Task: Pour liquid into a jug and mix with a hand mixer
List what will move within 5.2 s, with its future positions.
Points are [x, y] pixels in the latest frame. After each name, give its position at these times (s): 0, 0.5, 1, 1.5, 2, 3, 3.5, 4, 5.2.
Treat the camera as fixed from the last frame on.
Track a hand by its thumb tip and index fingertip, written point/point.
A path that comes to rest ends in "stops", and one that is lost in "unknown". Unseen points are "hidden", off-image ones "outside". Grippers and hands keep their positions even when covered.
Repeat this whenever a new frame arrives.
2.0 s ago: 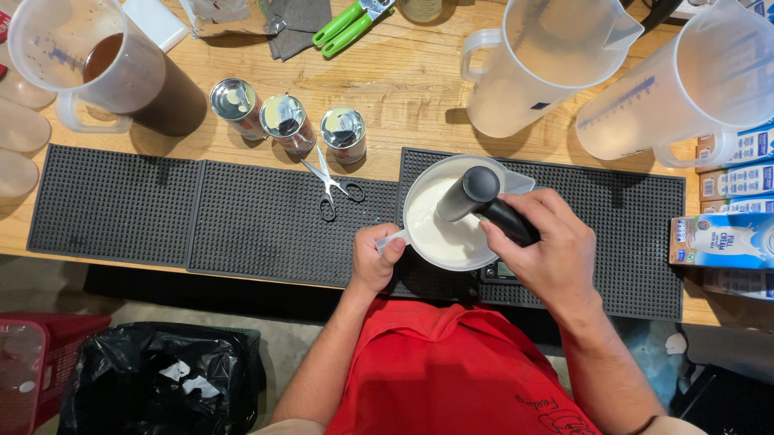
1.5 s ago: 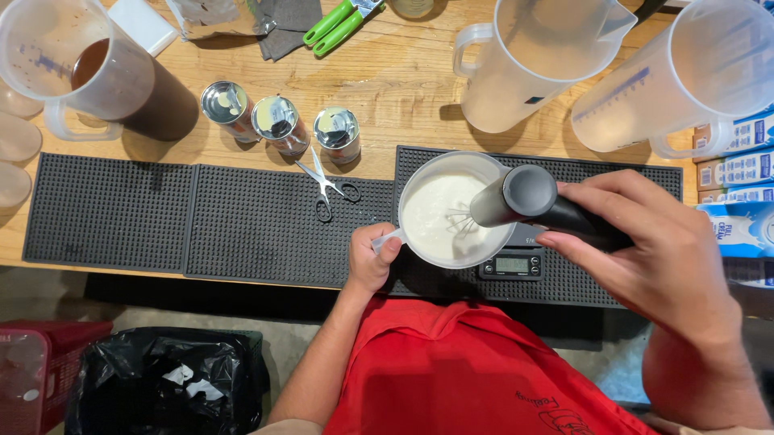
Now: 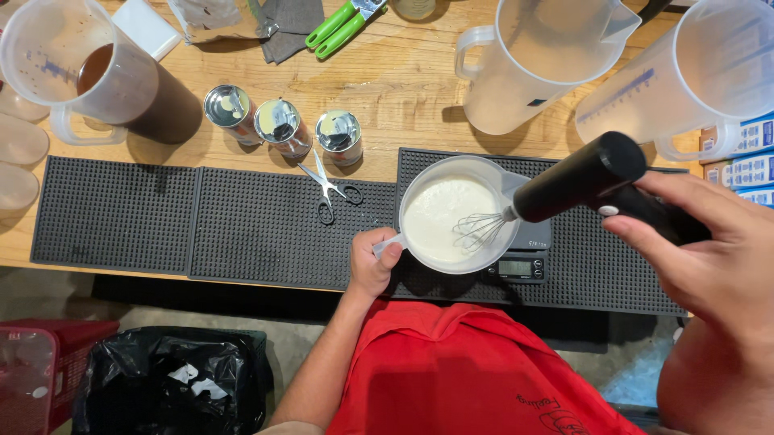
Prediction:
black hand mixer with whisk: [587, 184] [615, 152] outside outside outside hidden hidden hidden outside
clear plastic jug of milk: [455, 217] [455, 222] [453, 241] [453, 241] [453, 241] [453, 241] [458, 226] [462, 233] [407, 71]
left hand: [399, 243]/[387, 261] [390, 250]/[397, 237] [379, 195]/[381, 210] [395, 206]/[388, 221] [397, 207]/[388, 221] [387, 203]/[396, 213] [406, 250]/[408, 248] [420, 271]/[420, 272] [414, 221]/[409, 228]
right hand: [609, 218]/[632, 175] [645, 183]/[656, 166] outside outside outside [454, 313]/[435, 284] [457, 292]/[425, 297] [514, 286]/[502, 308] [455, 87]/[449, 122]

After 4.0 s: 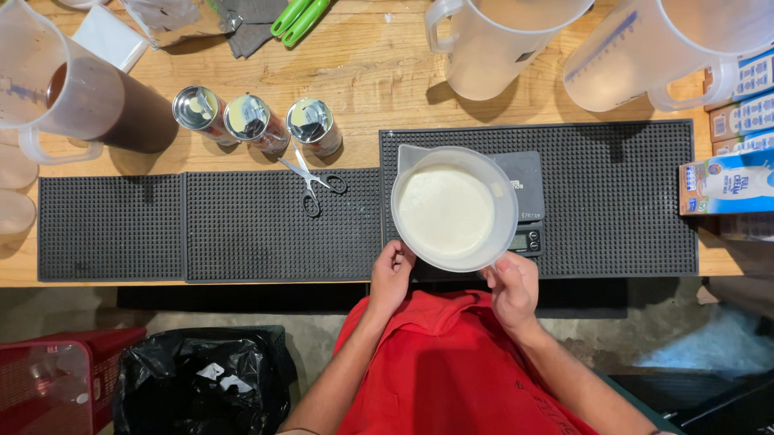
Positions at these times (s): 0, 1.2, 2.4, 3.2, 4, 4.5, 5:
clear plastic jug of milk: [452, 210] [374, 45] stops
large empty measuring jug with blue scale: [659, 48] [659, 48] [659, 48] [690, 26] [557, 164] [561, 172] [568, 171]
left hand: [412, 254]/[413, 255] [399, 203]/[395, 211] [428, 216]/[428, 221] [551, 225]/[545, 229] [485, 223]/[473, 204] [482, 226]/[470, 207] [479, 237]/[475, 227]
right hand: [500, 260]/[491, 284] [418, 58]/[418, 97] [637, 126]/[650, 121] [756, 87]/[730, 97] [677, 144]/[663, 160] [674, 151]/[658, 167] [579, 223]/[577, 215]

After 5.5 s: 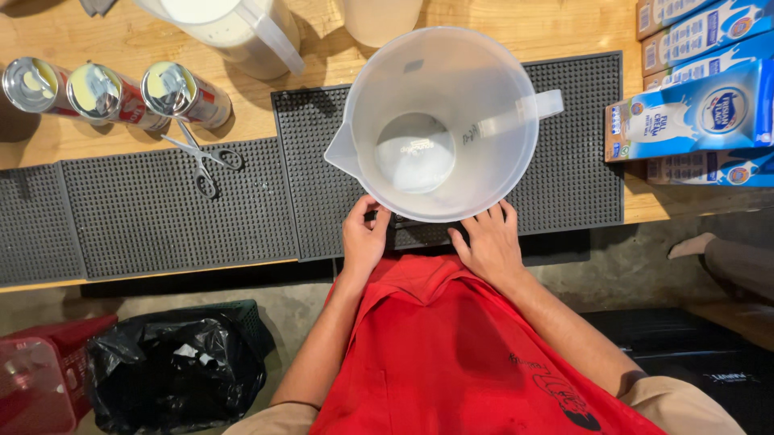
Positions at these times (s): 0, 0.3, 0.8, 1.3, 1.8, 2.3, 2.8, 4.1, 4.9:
clear plastic jug of milk: [230, 24] [230, 24] [230, 24] [230, 24] [230, 24] [230, 24] outside [302, 272] [614, 279]
left hand: [387, 207]/[386, 200] [387, 207]/[386, 200] [386, 207]/[386, 201] [386, 205]/[386, 199] [354, 211]/[357, 204] [275, 213]/[280, 207] [256, 193]/[260, 193] [279, 226]/[280, 227] [329, 220]/[334, 232]
right hand: [451, 231]/[456, 211] [454, 225]/[459, 205] [461, 215]/[468, 203] [462, 215]/[471, 208] [374, 234]/[368, 221] [277, 110]/[300, 74] [245, 40]/[235, 63] [368, 316]/[375, 329] outside/[724, 312]

